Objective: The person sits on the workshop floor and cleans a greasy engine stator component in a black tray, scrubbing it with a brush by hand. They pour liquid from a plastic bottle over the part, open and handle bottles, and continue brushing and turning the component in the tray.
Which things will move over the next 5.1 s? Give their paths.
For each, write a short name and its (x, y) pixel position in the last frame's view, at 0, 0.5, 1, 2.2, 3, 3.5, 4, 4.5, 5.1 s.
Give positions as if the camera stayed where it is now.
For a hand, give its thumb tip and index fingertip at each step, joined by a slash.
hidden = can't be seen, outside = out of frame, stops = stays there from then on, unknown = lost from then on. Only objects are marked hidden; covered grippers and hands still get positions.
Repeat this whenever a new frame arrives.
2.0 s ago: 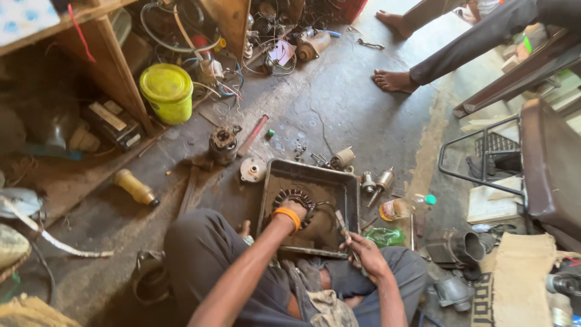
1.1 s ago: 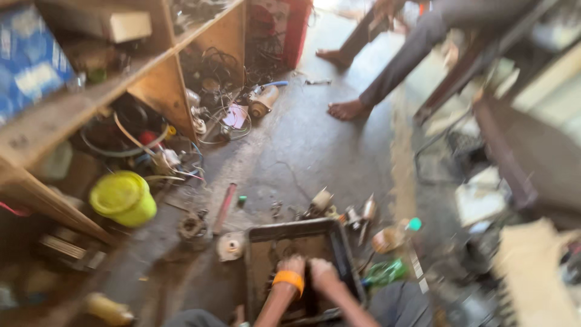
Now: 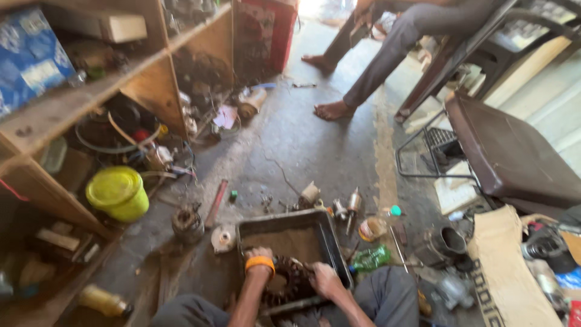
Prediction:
ring-shaped engine stator: (282, 280) (277, 254) (279, 260) (288, 261) (289, 260) (285, 268) (279, 266) (273, 273) (266, 266)
dirty white toothbrush: hidden hidden (296, 270) (318, 262) (304, 235) (315, 264) (308, 266) (294, 263) (296, 264)
left hand: (268, 263)/(268, 256) (267, 247)/(267, 250) (269, 240)/(270, 244) (279, 243)/(278, 245) (282, 244)/(280, 248) (273, 252)/(273, 253) (272, 261)/(268, 254) (258, 257)/(256, 258) (252, 260)/(244, 261)
right hand: (305, 274)/(302, 259) (304, 260)/(300, 247) (303, 282)/(298, 275) (321, 267)/(315, 263) (307, 243)/(304, 230) (318, 268)/(315, 258) (317, 277)/(312, 268) (305, 282)/(298, 268) (305, 283)/(299, 271)

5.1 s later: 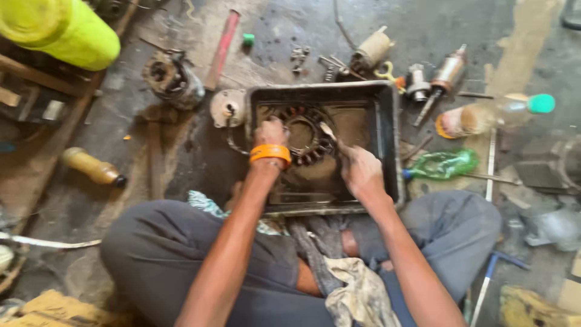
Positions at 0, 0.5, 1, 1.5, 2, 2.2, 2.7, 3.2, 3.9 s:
ring-shaped engine stator: (301, 135) (307, 129) (309, 151) (315, 137) (322, 141) (320, 138) (319, 133) stops
dirty white toothbrush: (338, 143) (365, 167) (365, 170) (351, 125) (354, 137) (358, 162) (356, 150) (348, 136) (351, 139)
left hand: (286, 126)/(276, 125) (300, 127)/(289, 103) (298, 166)/(309, 143) (310, 146)/(314, 135) (328, 155)/(329, 154) (327, 156)/(328, 155) (335, 151)/(334, 148) (331, 148)/(329, 146) (335, 146)/(335, 145)
right hand: (346, 167)/(341, 151) (374, 181)/(371, 165) (371, 183)/(367, 166) (349, 127)/(346, 108) (361, 147)/(353, 131) (365, 170)/(358, 154) (362, 161)/(356, 143) (355, 160)/(352, 142) (357, 157)/(357, 142)

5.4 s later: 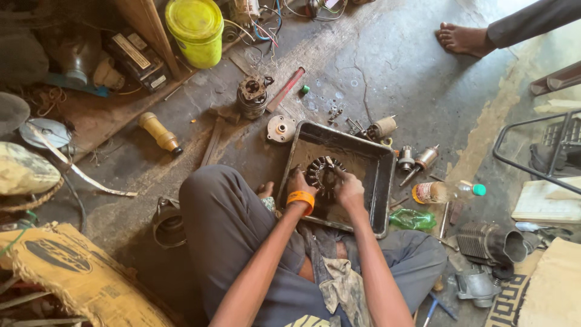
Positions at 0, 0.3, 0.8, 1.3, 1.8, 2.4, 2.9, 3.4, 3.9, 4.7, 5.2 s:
ring-shaped engine stator: (325, 175) (325, 176) (323, 176) (313, 177) (302, 171) (298, 171) (298, 172) (298, 172) (299, 173) (306, 172) (319, 171)
dirty white toothbrush: (337, 173) (325, 176) (348, 195) (337, 198) (338, 185) (323, 178) (326, 189) (325, 191) (322, 173) (341, 212) (344, 223)
left hand: (319, 180)/(300, 160) (315, 175)/(302, 155) (322, 184)/(305, 156) (316, 200)/(315, 171) (314, 195)/(301, 179) (310, 194)/(301, 181) (308, 195)/(298, 180) (311, 193)/(301, 178) (310, 196)/(304, 180) (289, 191)/(295, 161) (310, 186)/(303, 149)
right hand: (336, 177)/(333, 161) (324, 179)/(322, 169) (346, 202)/(342, 191) (342, 201)/(337, 192) (340, 191)/(337, 177) (327, 191)/(325, 175) (325, 199)/(325, 181) (325, 197)/(325, 185) (325, 190)/(327, 174) (344, 221)/(340, 211) (345, 229)/(341, 218)

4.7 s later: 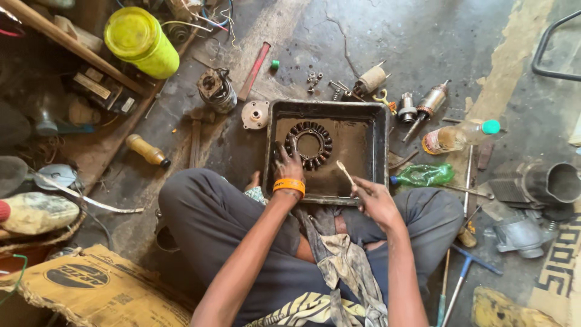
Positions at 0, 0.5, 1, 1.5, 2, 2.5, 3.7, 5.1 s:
ring-shaped engine stator: (309, 145) (320, 142) (316, 136) (306, 151) (307, 153) (309, 149) (301, 151) (326, 136)
dirty white toothbrush: (350, 180) (355, 190) (359, 135) (351, 147) (339, 162) (338, 154) (326, 152) (351, 145)
left hand: (296, 169)/(294, 137) (315, 159)/(298, 124) (320, 157)/(318, 131) (311, 177)/(306, 142) (314, 177)/(304, 155) (318, 176)/(304, 152) (307, 174)/(292, 157) (335, 141)/(333, 138)
right hand: (354, 189)/(350, 178) (356, 197)/(352, 186) (362, 143)/(361, 129) (355, 153)/(351, 139) (346, 170)/(342, 158) (350, 169)/(346, 160) (335, 166)/(334, 153) (361, 159)/(349, 142)

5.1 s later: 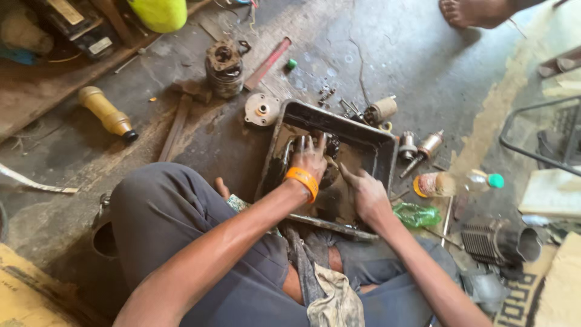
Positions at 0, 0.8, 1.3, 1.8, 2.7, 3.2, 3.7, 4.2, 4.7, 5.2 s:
ring-shaped engine stator: (314, 156) (314, 147) (315, 146) (315, 150) (314, 151) (306, 173) (295, 178) (293, 180) (302, 175) (303, 178)
dirty white toothbrush: (342, 171) (334, 194) (337, 172) (328, 194) (336, 185) (338, 201) (353, 215) (354, 208) stops
crumpled green plastic bottle: (417, 215) (417, 215) (417, 215) (417, 215) (417, 215) (417, 215) (417, 215) (417, 215) (437, 219) (368, 224)
blue bottle cap: (386, 216) (386, 216) (386, 216) (386, 216) (386, 216) (386, 216) (386, 216) (386, 216) (414, 205) (411, 222)
left hand: (322, 163)/(319, 160) (307, 159)/(299, 140) (322, 148)/(299, 127) (327, 151)/(323, 128) (321, 149)/(312, 128) (315, 160)/(305, 140) (297, 164)/(288, 155) (295, 169)/(289, 151) (325, 168)/(317, 147) (375, 231)/(388, 201)
right hand: (349, 188)/(341, 167) (342, 201)/(338, 190) (347, 186)/(343, 172) (331, 197)/(324, 186) (337, 199)/(334, 185) (343, 212)/(338, 200) (348, 237)/(354, 215) (396, 231)/(402, 212) (409, 212)/(413, 195) (414, 206)/(410, 208)

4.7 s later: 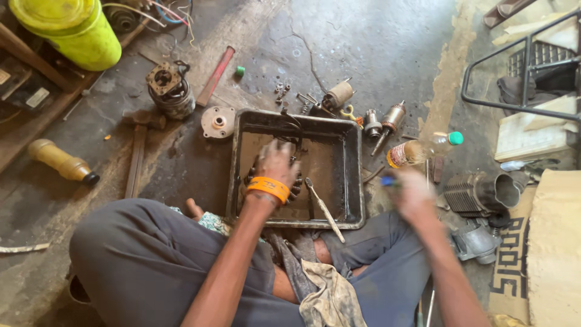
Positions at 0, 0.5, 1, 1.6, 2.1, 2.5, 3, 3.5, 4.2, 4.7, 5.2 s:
crumpled green plastic bottle: (410, 189) (343, 209) (341, 243) (330, 247) (322, 236) (319, 237) (316, 238) (324, 228) (376, 200) hidden hidden
blue bottle cap: (387, 181) (382, 197) (380, 218) (374, 219) (361, 214) (361, 216) (362, 220) (382, 178) hidden hidden hidden
left hand: (298, 164)/(286, 146) (356, 214)/(361, 183) (373, 240)/(362, 239) (358, 245)/(355, 246) (343, 240)/(340, 238) (323, 218)/(315, 202) (333, 236)/(325, 220) (339, 226)/(344, 208) (400, 176)/(383, 154) (425, 156)/(417, 137) (423, 162)/(414, 139)
right hand: (388, 188)/(388, 170) (386, 182)/(384, 184) (384, 196)/(389, 217) (376, 224)/(369, 213) (369, 229)/(356, 207) unknown

